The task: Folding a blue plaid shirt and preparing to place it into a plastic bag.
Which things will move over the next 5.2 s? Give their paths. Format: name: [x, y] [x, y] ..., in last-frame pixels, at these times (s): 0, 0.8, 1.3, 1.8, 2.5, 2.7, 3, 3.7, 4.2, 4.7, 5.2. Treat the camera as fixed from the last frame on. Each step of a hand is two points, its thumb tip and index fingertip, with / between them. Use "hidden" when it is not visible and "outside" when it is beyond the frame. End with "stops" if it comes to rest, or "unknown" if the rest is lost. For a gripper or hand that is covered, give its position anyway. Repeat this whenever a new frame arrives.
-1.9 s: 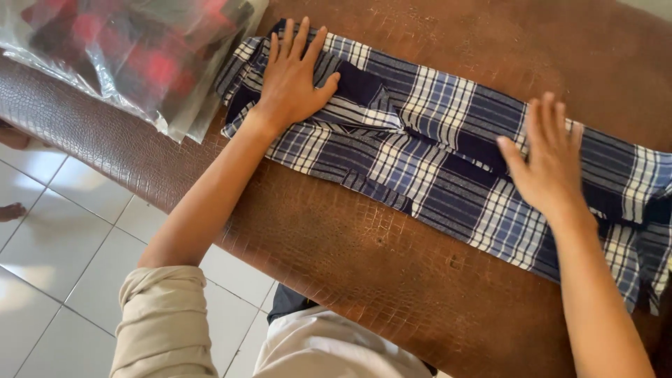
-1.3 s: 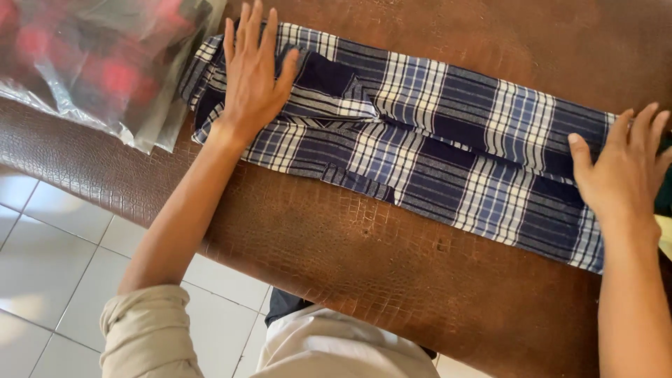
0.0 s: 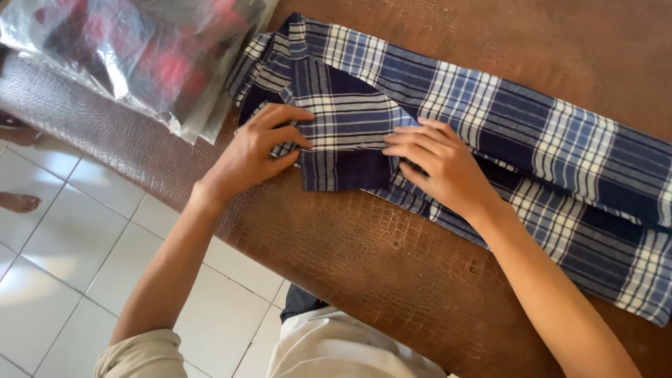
blue plaid shirt: [457, 152] [468, 160] [472, 160] [467, 160] [467, 156] [466, 153] [463, 152] [459, 154] [463, 158] [462, 159] [468, 160]
left hand: [296, 156]/[302, 146] [351, 161]/[350, 133] [376, 173]/[375, 150] [371, 145]/[367, 148] [368, 149]/[363, 144] [365, 179]/[364, 162] [338, 202]/[350, 163] [308, 159]/[311, 151] [318, 83]/[316, 70] [325, 110]/[318, 89] [376, 144]/[384, 95]
right hand: [396, 167]/[388, 154] [394, 158]/[398, 149] [396, 156]/[401, 152] [387, 173]/[378, 165] [406, 164]/[398, 164] [437, 174]/[429, 177] [428, 185]/[420, 180] [408, 180]/[404, 169] [412, 125]/[420, 110] [417, 123]/[428, 108] [385, 161]/[387, 113]

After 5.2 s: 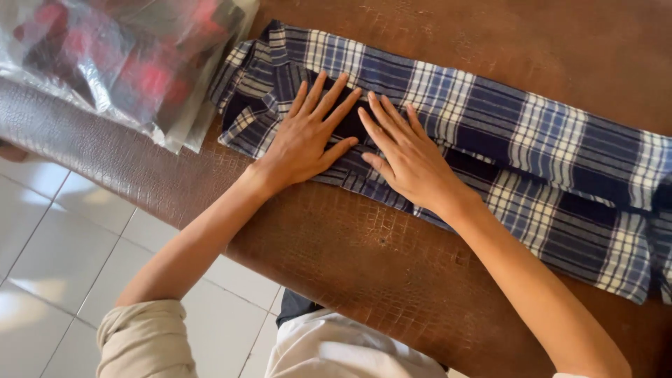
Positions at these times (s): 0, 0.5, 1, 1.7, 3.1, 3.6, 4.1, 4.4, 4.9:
blue plaid shirt: [443, 149] [432, 137] [430, 143] [429, 143] [432, 144] [441, 141] [446, 140] [444, 146] [443, 146]
left hand: [354, 141]/[357, 92] [374, 92]/[372, 49] [380, 86]/[372, 48] [422, 106]/[423, 59] [358, 90]/[339, 34] [327, 67]/[296, 21] [340, 58]/[306, 9] [379, 135]/[386, 102] [357, 128]/[355, 83]
right hand: [363, 156]/[362, 109] [494, 120]/[523, 84] [578, 129]/[618, 109] [598, 135]/[655, 107] [598, 126]/[644, 99] [449, 122]/[475, 80] [630, 162]/outside [423, 154]/[415, 125] [378, 160]/[380, 114]

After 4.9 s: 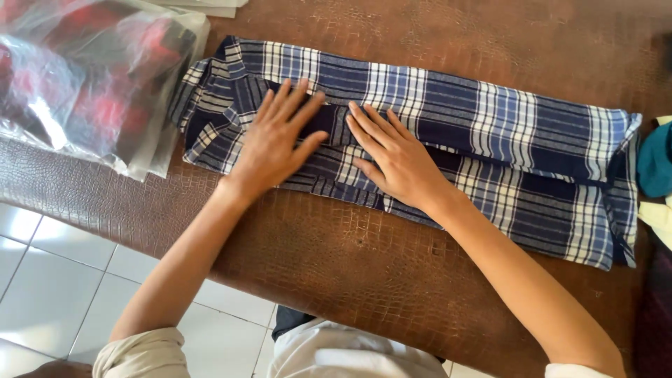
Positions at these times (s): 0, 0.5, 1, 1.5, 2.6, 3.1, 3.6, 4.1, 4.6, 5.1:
blue plaid shirt: [412, 145] [409, 144] [404, 138] [402, 135] [389, 134] [393, 134] [412, 133] [353, 125] [340, 126] [337, 122]
left hand: [327, 134]/[321, 90] [312, 86]/[295, 43] [310, 89]/[294, 44] [360, 112]/[349, 65] [629, 260]/[627, 256] [642, 254]/[638, 255] [620, 242]/[633, 217] [420, 198]/[412, 184] [388, 198]/[370, 136] [393, 194]/[379, 134]
right hand: [351, 164]/[348, 119] [390, 122]/[393, 83] [564, 149]/[594, 109] [465, 148]/[481, 103] [618, 124]/[662, 124] [621, 129]/[639, 121] [634, 94]/[649, 74] [455, 63]/[460, 52] [450, 62]/[445, 49] [426, 57]/[427, 50]

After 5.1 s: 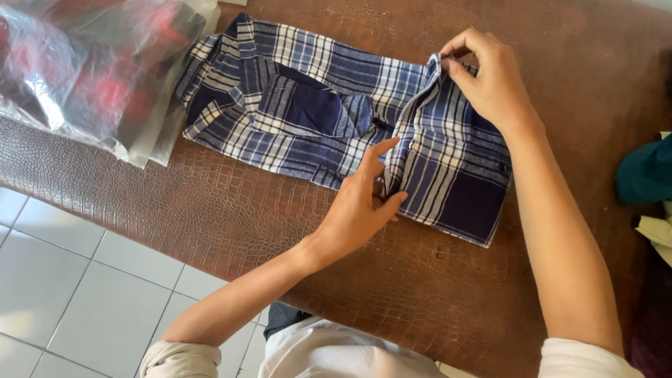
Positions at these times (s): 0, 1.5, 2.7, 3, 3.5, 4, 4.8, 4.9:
left hand: [405, 196]/[395, 135] [404, 221]/[402, 209] [455, 201]/[462, 134] [450, 200]/[450, 127] [443, 74]/[416, 61] [432, 69]/[415, 64] [424, 113]/[410, 107] [428, 108]/[413, 99]
right hand: [444, 63]/[445, 56] [409, 71]/[422, 63] [459, 129]/[447, 95] [469, 114]/[461, 92] [509, 93]/[520, 86] [504, 96]/[534, 69] [408, 198]/[413, 194] [402, 194]/[407, 191]

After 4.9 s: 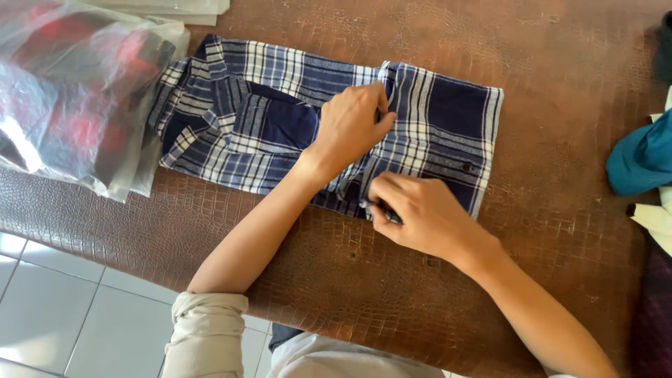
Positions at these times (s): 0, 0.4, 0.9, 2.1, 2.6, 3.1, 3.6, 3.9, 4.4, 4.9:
blue plaid shirt: [331, 136] [322, 139] [322, 140] [398, 135] [397, 133] [397, 127] [392, 127] [396, 128] [396, 131] [393, 132]
left hand: [395, 115]/[378, 107] [383, 98]/[369, 94] [420, 150]/[422, 113] [466, 230]/[475, 163] [484, 55]/[468, 54] [466, 54]/[455, 45] [475, 46]/[464, 40] [465, 152]/[458, 129] [466, 160]/[461, 142] [451, 125]/[464, 109]
right hand: [376, 207]/[380, 203] [409, 151]/[413, 131] [490, 111]/[505, 108] [474, 113]/[476, 80] [474, 109]/[470, 83] [452, 140]/[454, 108] [475, 118]/[473, 103] [475, 156]/[476, 135] [478, 154]/[483, 145] [541, 114]/[549, 106]

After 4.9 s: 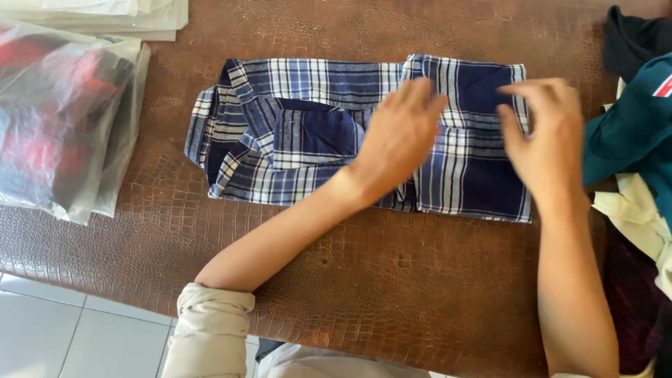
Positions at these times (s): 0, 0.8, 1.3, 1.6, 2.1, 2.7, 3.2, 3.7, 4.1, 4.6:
blue plaid shirt: [362, 136] [367, 132] [404, 137] [434, 145] [335, 137] [316, 125] [334, 123] [347, 132] [346, 144] [344, 136]
left hand: [418, 126]/[429, 110] [530, 236]/[516, 189] [554, 213]/[541, 208] [576, 219]/[568, 194] [279, 160]/[279, 175] [232, 164]/[223, 173] [240, 90]/[235, 89] [276, 191]/[276, 197] [280, 191]/[269, 189] [267, 138]/[244, 116]
right hand: [502, 111]/[508, 103] [526, 95]/[533, 101] [560, 95]/[557, 100] unknown

